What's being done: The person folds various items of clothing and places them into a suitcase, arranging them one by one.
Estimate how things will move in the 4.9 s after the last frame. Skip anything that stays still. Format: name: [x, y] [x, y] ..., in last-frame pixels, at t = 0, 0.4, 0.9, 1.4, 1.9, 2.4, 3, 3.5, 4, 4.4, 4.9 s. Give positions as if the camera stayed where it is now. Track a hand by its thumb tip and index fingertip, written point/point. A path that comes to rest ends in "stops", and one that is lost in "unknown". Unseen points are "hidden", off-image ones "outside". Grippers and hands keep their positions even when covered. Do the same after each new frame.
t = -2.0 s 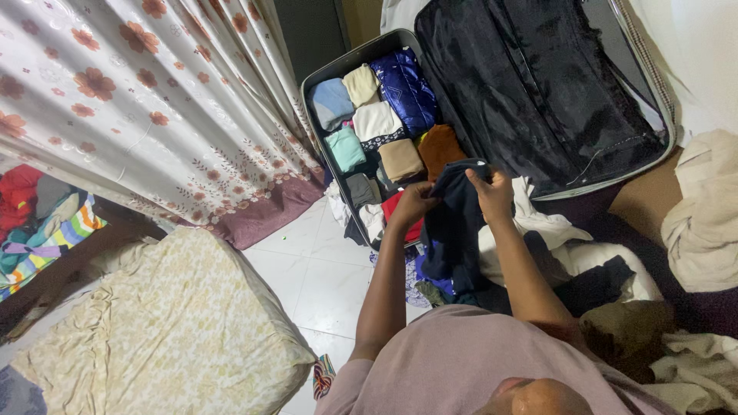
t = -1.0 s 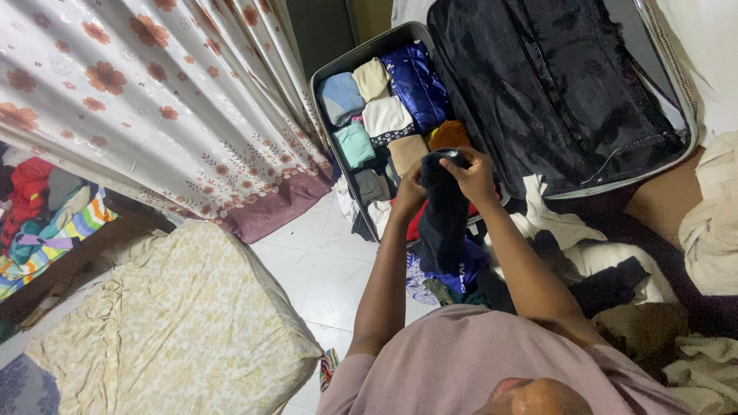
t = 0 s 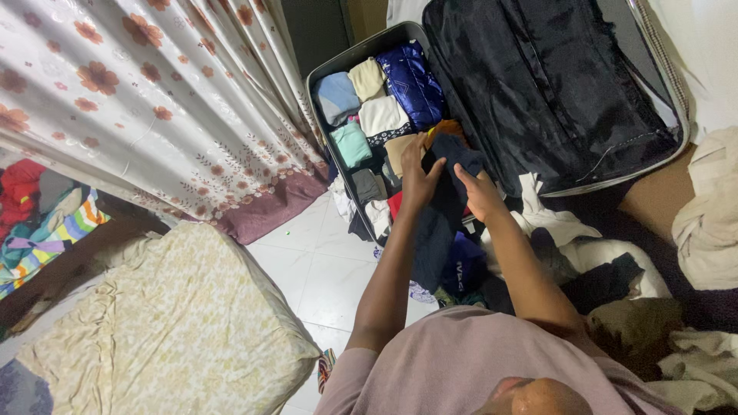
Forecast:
dark navy garment: [444, 196] [455, 165] [438, 178] [433, 179] [459, 182] [448, 192] [437, 181] [442, 181] [458, 182] [458, 185] [437, 183]
left hand: [444, 163]/[427, 139] [471, 210]/[427, 176] [428, 185]/[421, 169] [445, 191]/[425, 166] [458, 223]/[436, 183] [437, 201]/[427, 186] [438, 189]/[420, 169] [459, 205]/[448, 163] [461, 217]/[435, 173] [467, 225]/[431, 182] [434, 203]/[417, 186]
right hand: [455, 167]/[459, 165] [467, 165]/[457, 163] [454, 183]/[485, 157] [418, 201]/[443, 163] [485, 169]/[472, 166] [480, 184]/[464, 174] [435, 200]/[450, 169] [455, 186]/[452, 176] [467, 181]/[467, 172] [482, 179]/[469, 173] [455, 185]/[455, 178]

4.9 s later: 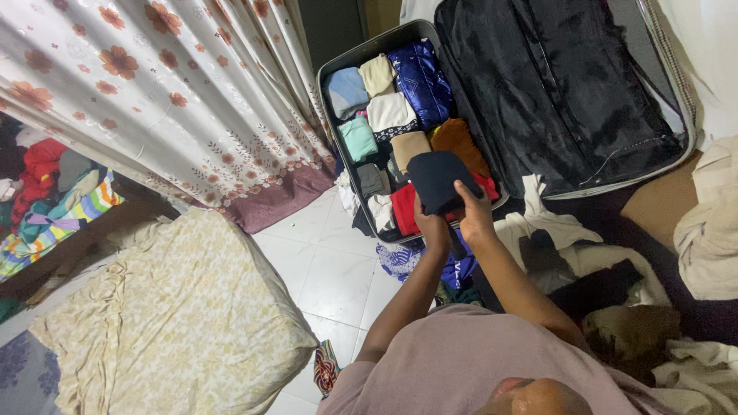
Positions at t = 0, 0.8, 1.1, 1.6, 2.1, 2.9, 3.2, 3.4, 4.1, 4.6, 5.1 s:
dark navy garment: [442, 181] [449, 182] [468, 182] [461, 182] [445, 191] [473, 209] [471, 205] [471, 200] [385, 180] [363, 177] [368, 177]
left hand: [438, 201]/[422, 183] [452, 209]/[456, 176] [458, 221]/[450, 181] [453, 214]/[434, 184] [431, 193]/[441, 190] [469, 221]/[467, 197] [469, 213]/[459, 191] [466, 206]/[456, 190] [376, 207]/[370, 206] [346, 239]/[347, 236] [339, 239]/[341, 237]
right hand: [460, 183]/[460, 176] [464, 191]/[475, 167] [483, 190]/[493, 171] [486, 195]/[489, 182] [460, 206]/[468, 185] [505, 197]/[475, 181] [479, 210]/[481, 183] [476, 203]/[483, 177] [385, 176]/[390, 171] [361, 185]/[367, 168] [360, 189]/[357, 173]

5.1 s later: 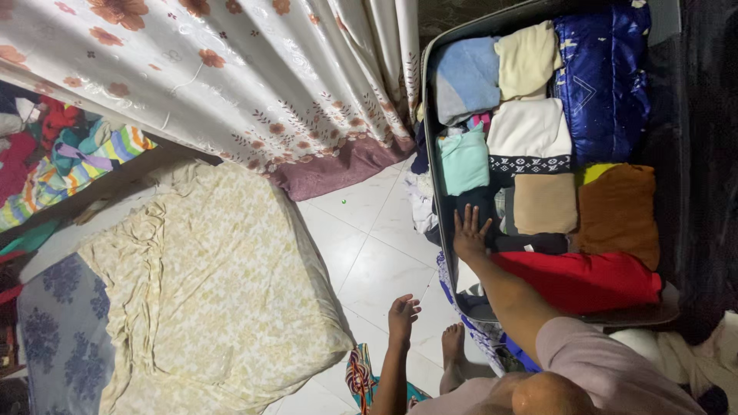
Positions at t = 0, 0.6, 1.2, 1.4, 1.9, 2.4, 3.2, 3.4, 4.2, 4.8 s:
royal blue jacket with white lettering: [521, 352] [521, 352] [521, 352] [521, 352] [521, 352] [521, 352] [521, 352] [521, 352] [730, 365] outside
left hand: [411, 299]/[413, 292] [444, 301]/[446, 292] [589, 353]/[596, 349] [640, 382]/[644, 385] outside outside outside outside outside/[615, 397] [660, 351]/[663, 322]
right hand: [454, 227]/[453, 201] [486, 281]/[498, 248] [702, 407]/[737, 381] outside outside outside [616, 401]/[616, 372] [597, 393]/[586, 381] outside unknown

